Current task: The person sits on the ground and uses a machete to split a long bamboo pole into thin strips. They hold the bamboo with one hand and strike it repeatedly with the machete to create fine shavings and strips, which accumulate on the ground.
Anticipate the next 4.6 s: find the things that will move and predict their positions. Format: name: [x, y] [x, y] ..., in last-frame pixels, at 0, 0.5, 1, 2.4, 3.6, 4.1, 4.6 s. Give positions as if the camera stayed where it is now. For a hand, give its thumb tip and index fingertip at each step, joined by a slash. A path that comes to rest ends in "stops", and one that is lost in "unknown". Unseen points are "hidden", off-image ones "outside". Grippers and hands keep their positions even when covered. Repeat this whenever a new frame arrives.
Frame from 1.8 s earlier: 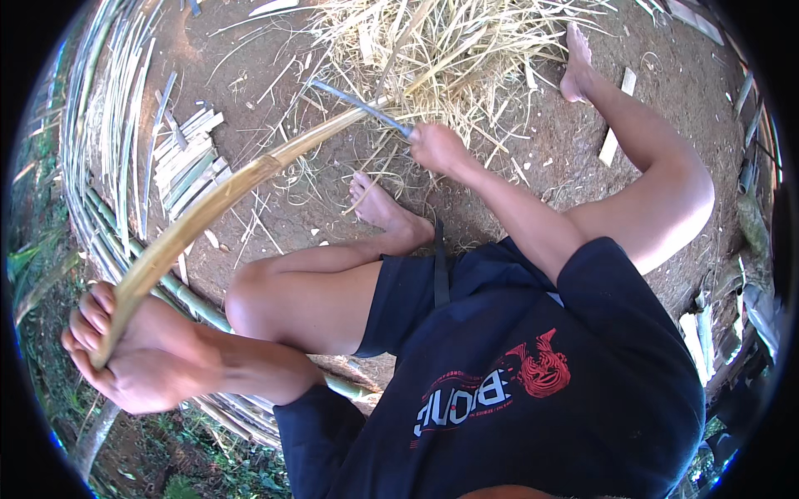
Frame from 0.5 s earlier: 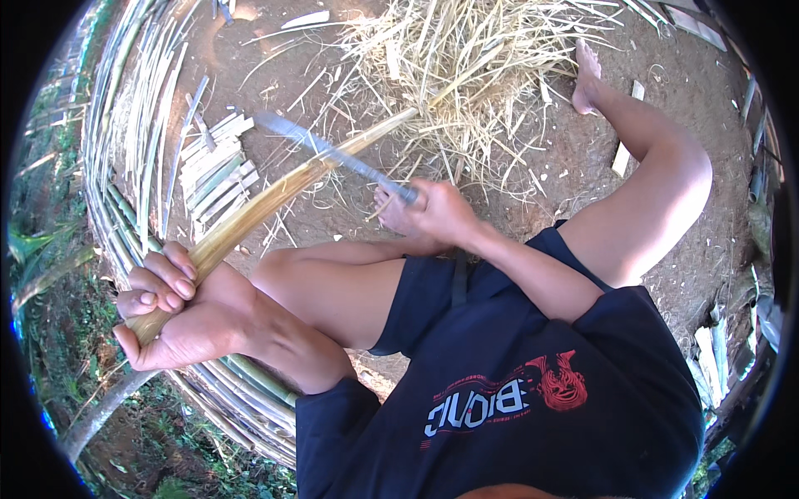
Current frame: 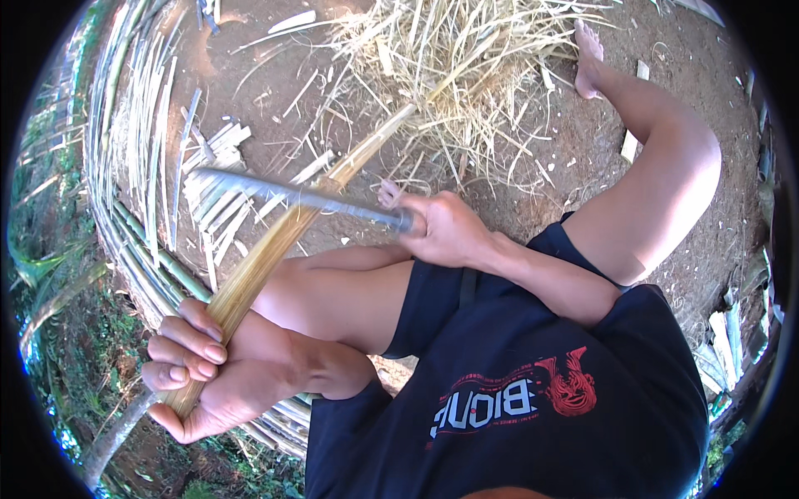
long flat bamboo strip: [307, 210] [315, 213] [315, 217] [298, 192] [288, 194] [287, 194] [280, 197]
machete with wooden handle: [318, 200] [329, 183] [345, 185] [378, 143] [386, 133] [402, 119] [399, 124]
left hand: [151, 415]/[187, 382] [169, 425]/[207, 394] [175, 425]/[213, 394] [132, 376]/[155, 359] [126, 358]/[147, 342] [120, 358]/[144, 340] [117, 353]/[142, 336]
right hand: [397, 224]/[392, 206] [414, 218]/[411, 213] [420, 199]/[429, 199] [438, 173]/[438, 175] [442, 162]/[442, 159] stops

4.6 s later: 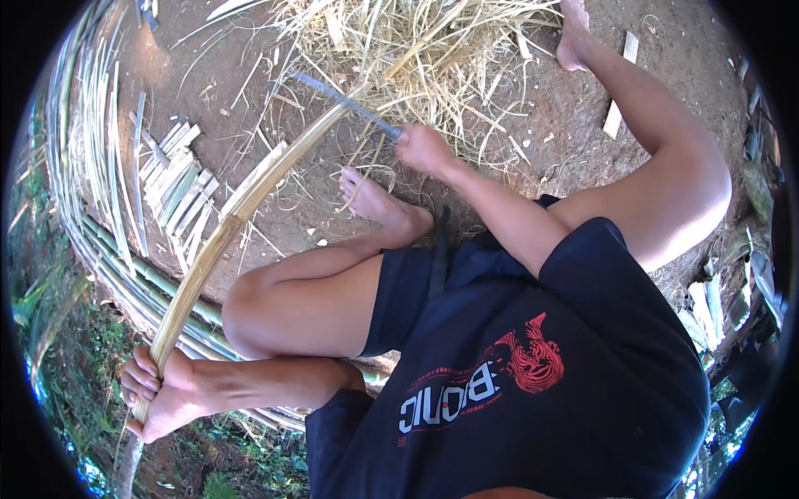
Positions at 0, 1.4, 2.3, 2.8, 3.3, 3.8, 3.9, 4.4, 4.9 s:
long flat bamboo strip: [233, 220] [229, 214] [281, 315] [300, 327] [321, 325] [329, 321] [327, 317] [318, 296] [300, 271]
machete with wooden handle: [356, 107] [412, 102] [292, 255] [310, 222] [312, 235] [322, 245] [311, 224] [322, 198] [315, 201]
left hand: [123, 417]/[138, 397] [128, 368]/[141, 361] [229, 470]/[250, 445] [254, 480]/[274, 454] [290, 498]/[305, 463] [301, 497]/[317, 462] unknown
right hand: [402, 142]/[403, 145] [440, 140]/[443, 141] [394, 260]/[378, 240] [406, 247]/[402, 238] [411, 259]/[409, 250] [409, 249]/[409, 241] [410, 250]/[415, 243] [410, 223]/[411, 219] [407, 198]/[407, 194]

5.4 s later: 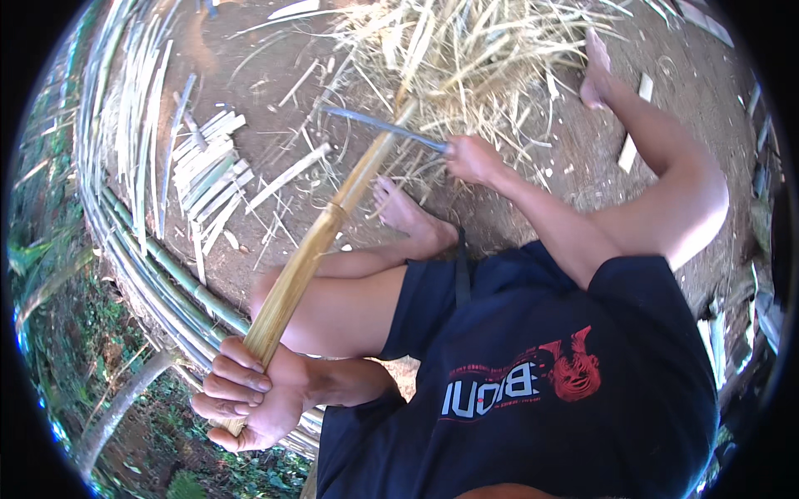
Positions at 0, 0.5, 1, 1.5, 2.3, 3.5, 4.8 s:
long flat bamboo strip: [335, 213] [280, 218] [307, 248] [318, 234] [298, 219] [300, 227] [293, 221]
machete with wooden handle: [395, 128] [441, 107] [321, 216] [378, 162] [410, 123] [344, 199] [438, 122]
left hand: [207, 435]/[242, 417] [142, 391]/[171, 387] [192, 424]/[223, 406] [203, 428]/[232, 411] [162, 402]/[191, 393] [183, 395]/[210, 383] [170, 379]/[196, 371]
right hand: [456, 153]/[456, 154] [475, 137]/[481, 137] [411, 228]/[413, 222] [439, 188]/[443, 190] [456, 156]/[457, 162] [429, 206]/[425, 200] [469, 157]/[473, 156]

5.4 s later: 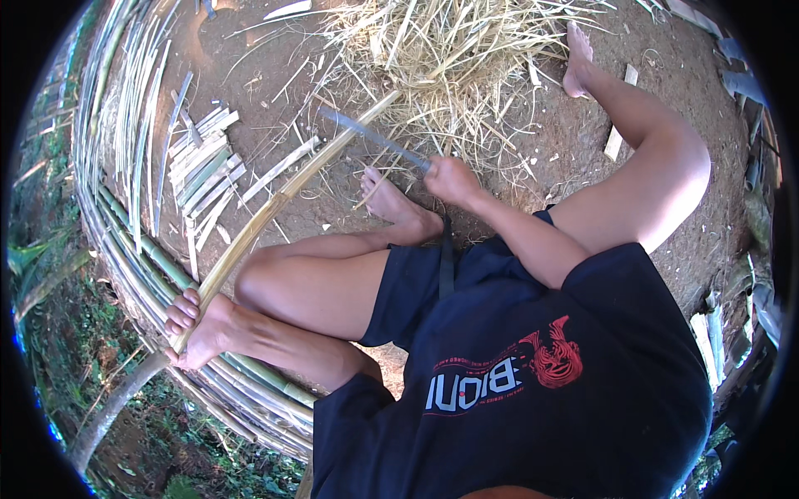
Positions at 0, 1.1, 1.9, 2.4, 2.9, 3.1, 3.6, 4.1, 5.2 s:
long flat bamboo strip: [278, 200] [270, 195] [278, 198] [278, 201] [281, 195] [278, 210] [287, 204] [296, 199] [283, 193]
machete with wooden handle: [383, 142] [430, 113] [396, 120] [402, 115] [392, 122] [293, 225] [341, 181] [368, 172] [388, 147]
left hand: [164, 350]/[174, 334] [150, 338]/[163, 323] [157, 346]/[178, 334] [157, 351]/[174, 338] [158, 352]/[181, 339] [161, 364]/[185, 345] [169, 372]/[189, 351] [169, 374]/[190, 352] [158, 353]/[171, 329]
right hand: [427, 173]/[429, 173] [445, 157]/[449, 162] [436, 164]/[436, 164] [443, 150]/[444, 153] [427, 162]/[431, 164] [387, 210]/[385, 199] [404, 208]/[400, 195] [428, 188]/[429, 186] [436, 170]/[437, 168]

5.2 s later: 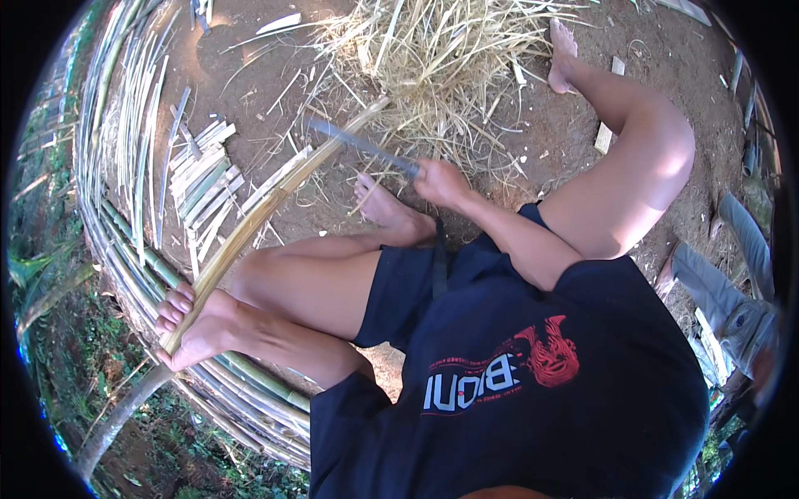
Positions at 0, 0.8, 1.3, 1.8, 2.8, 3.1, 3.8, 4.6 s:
long flat bamboo strip: [276, 197] [267, 187] [252, 213] [246, 142] [355, 20] outside outside [356, 7]
machete with wooden handle: [372, 150] [406, 118] [421, 118] [380, 167] stops
left hand: [158, 349]/[171, 325] [142, 337]/[154, 313] [127, 351]/[141, 345] [48, 209]/[65, 162] [355, 33]/[359, 25] [362, 27]/[365, 25] [386, 22]/[378, 25] [381, 24]/[368, 36]
right hand: [427, 173]/[428, 171] [441, 156]/[445, 156] [447, 150]/[454, 143] [395, 168]/[400, 159] [415, 119]/[398, 135] [415, 121]/[396, 136] [439, 111]/[417, 146] [434, 110]/[400, 152]

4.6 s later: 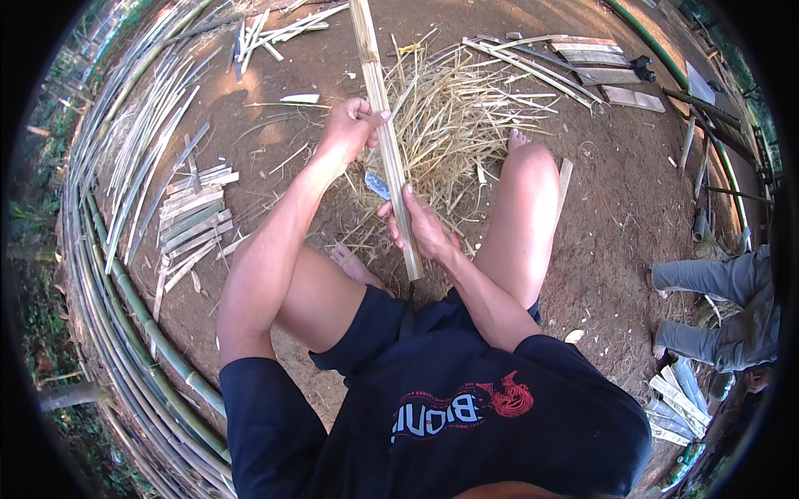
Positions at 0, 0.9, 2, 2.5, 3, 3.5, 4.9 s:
long flat bamboo strip: [377, 97] [374, 81] [335, 103] [502, 29] [571, 148] [554, 73] [554, 73]
left hand: [390, 114]/[379, 121] [385, 114]/[388, 116] [331, 86]/[339, 80] [336, 66]/[343, 59] [344, 88]/[350, 87] [363, 100]/[367, 93] [422, 132]/[422, 122]
right hand: [412, 184]/[381, 215] [406, 187]/[401, 210] [381, 207]/[372, 216] [512, 129]/[494, 146] [576, 232]/[570, 240] [551, 119]/[549, 123] [428, 235]/[419, 213]

